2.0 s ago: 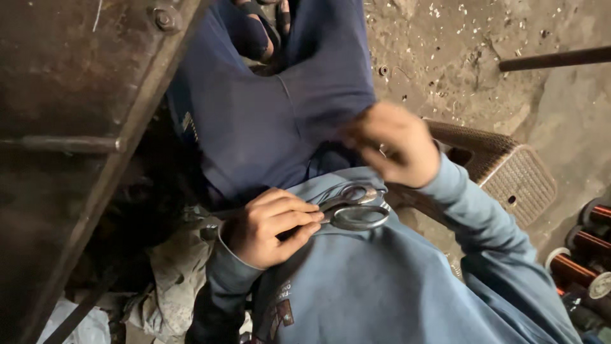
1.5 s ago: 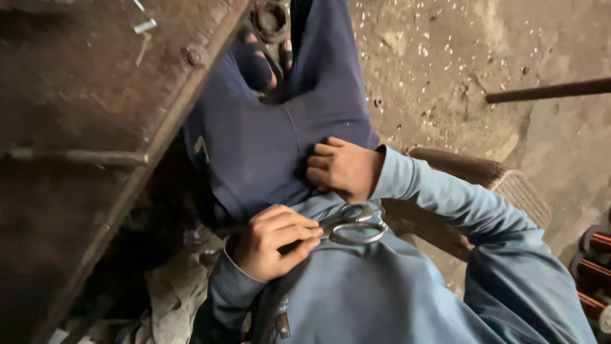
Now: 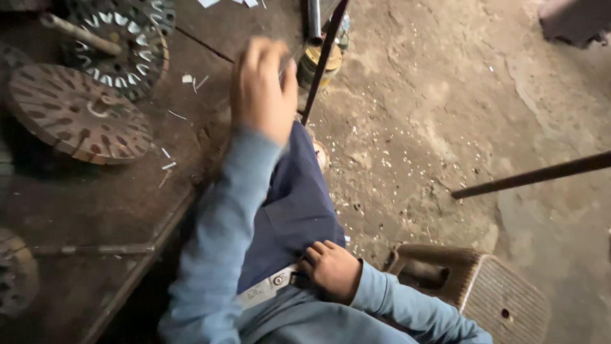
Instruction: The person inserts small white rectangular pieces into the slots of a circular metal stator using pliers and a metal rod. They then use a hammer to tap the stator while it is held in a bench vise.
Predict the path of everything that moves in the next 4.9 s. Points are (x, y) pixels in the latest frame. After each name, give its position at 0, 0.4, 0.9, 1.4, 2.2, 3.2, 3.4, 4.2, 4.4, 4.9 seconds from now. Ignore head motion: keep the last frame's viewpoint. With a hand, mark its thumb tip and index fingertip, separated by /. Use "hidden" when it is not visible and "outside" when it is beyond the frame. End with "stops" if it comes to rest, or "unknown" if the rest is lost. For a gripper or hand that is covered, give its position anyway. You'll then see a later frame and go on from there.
large metal scissors: (279, 280) (319, 268) (364, 182) (317, 188) (318, 187) (290, 229) (286, 231) (289, 227) (299, 223) (298, 226)
small white insulation paper piece: hidden hidden (315, 67) (302, 157) (271, 156) (253, 149) (254, 142) (267, 148) (251, 141) (282, 148)
left hand: (288, 68)/(279, 53) outside (300, 64)/(296, 46) (287, 157)/(282, 144) (280, 167)/(270, 147) (254, 154)/(240, 141) (259, 153)/(253, 130) (264, 153)/(257, 139) (258, 146)/(245, 129) (281, 152)/(274, 136)
right hand: (312, 275)/(305, 262) (369, 274)/(352, 259) (347, 215)/(340, 205) (290, 212)/(313, 177) (297, 214)/(315, 217) (279, 278)/(283, 253) (278, 283)/(286, 258) (275, 268)/(293, 263) (284, 262)/(287, 246) (282, 265)/(288, 250)

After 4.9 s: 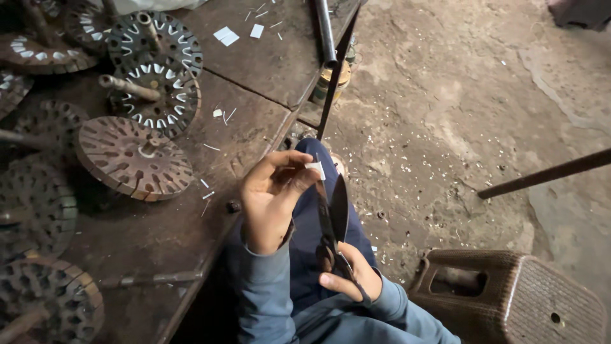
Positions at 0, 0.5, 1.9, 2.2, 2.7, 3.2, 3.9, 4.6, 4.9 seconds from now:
large metal scissors: (331, 241) (337, 243) (309, 267) stops
small white insulation paper piece: (316, 170) (316, 173) (339, 179) (348, 174) (356, 182) (367, 175) (340, 163) (234, 225) (178, 189)
left hand: (315, 174)/(308, 159) (317, 183)/(313, 163) (334, 192)/(328, 181) (337, 186)/(328, 170) (342, 187)/(336, 179) (329, 172)/(316, 154) (328, 171)/(326, 169) (234, 225)/(222, 235) (134, 208)/(97, 212)
right hand: (320, 281)/(324, 266) (318, 274)/(339, 272) (343, 187)/(339, 170) (354, 178)/(353, 172) (357, 184)/(358, 177) (374, 178)/(372, 172) (347, 174)/(349, 164) (244, 234)/(236, 220) (189, 190)/(189, 178)

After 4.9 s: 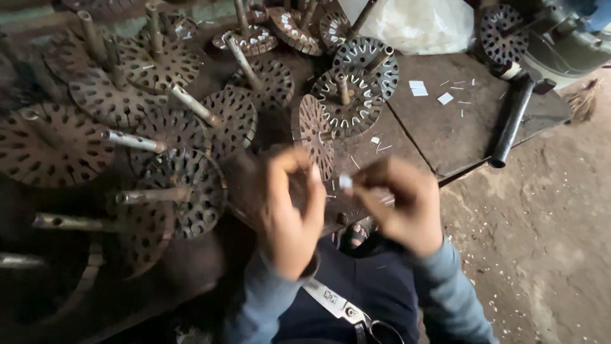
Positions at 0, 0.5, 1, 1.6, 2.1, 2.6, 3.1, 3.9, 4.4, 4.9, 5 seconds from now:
rusty slotted stator with shaft: (313, 137) (302, 160) (338, 169) (331, 193) (334, 200) (337, 195) (345, 192) (342, 190) (338, 185) (344, 188) (343, 189)
left hand: (318, 175)/(302, 162) (299, 176)/(283, 152) (308, 188)/(311, 162) (318, 200)/(318, 175) (316, 211)/(317, 183) (306, 200)/(311, 180) (309, 197)/(307, 179) (301, 185)/(302, 171) (311, 188)/(300, 168) (304, 184)/(301, 169) (304, 183)/(301, 169)
right hand: (352, 187)/(360, 180) (310, 147)/(314, 139) (341, 185)/(355, 165) (339, 198)/(347, 173) (353, 197)/(360, 168) (347, 198)/(358, 165) (361, 195)/(369, 172) (358, 198)/(366, 165) (353, 187)/(360, 172) (364, 194)/(369, 168) (366, 196)/(368, 174)

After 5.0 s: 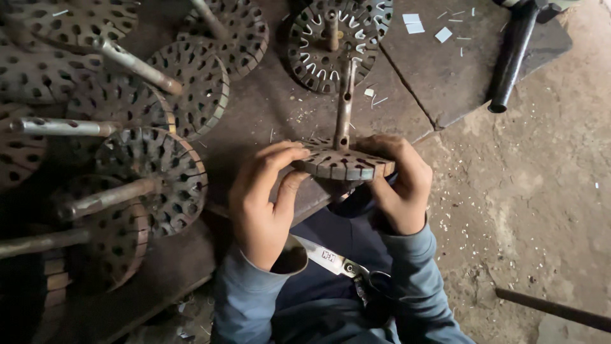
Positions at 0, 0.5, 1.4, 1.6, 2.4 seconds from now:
large metal scissors: (349, 268) (349, 268) (406, 244) (431, 200) (426, 91)
rusty slotted stator with shaft: (342, 161) (345, 155) (360, 154) stops
left hand: (302, 166)/(298, 150) (314, 169)/(307, 148) (318, 174)/(324, 152) (318, 173)/(322, 153) (319, 164)/(319, 144)
right hand: (370, 168)/(371, 143) (365, 155)/(377, 129) (394, 256)/(401, 228) (420, 219)/(422, 193) (410, 96)/(417, 65)

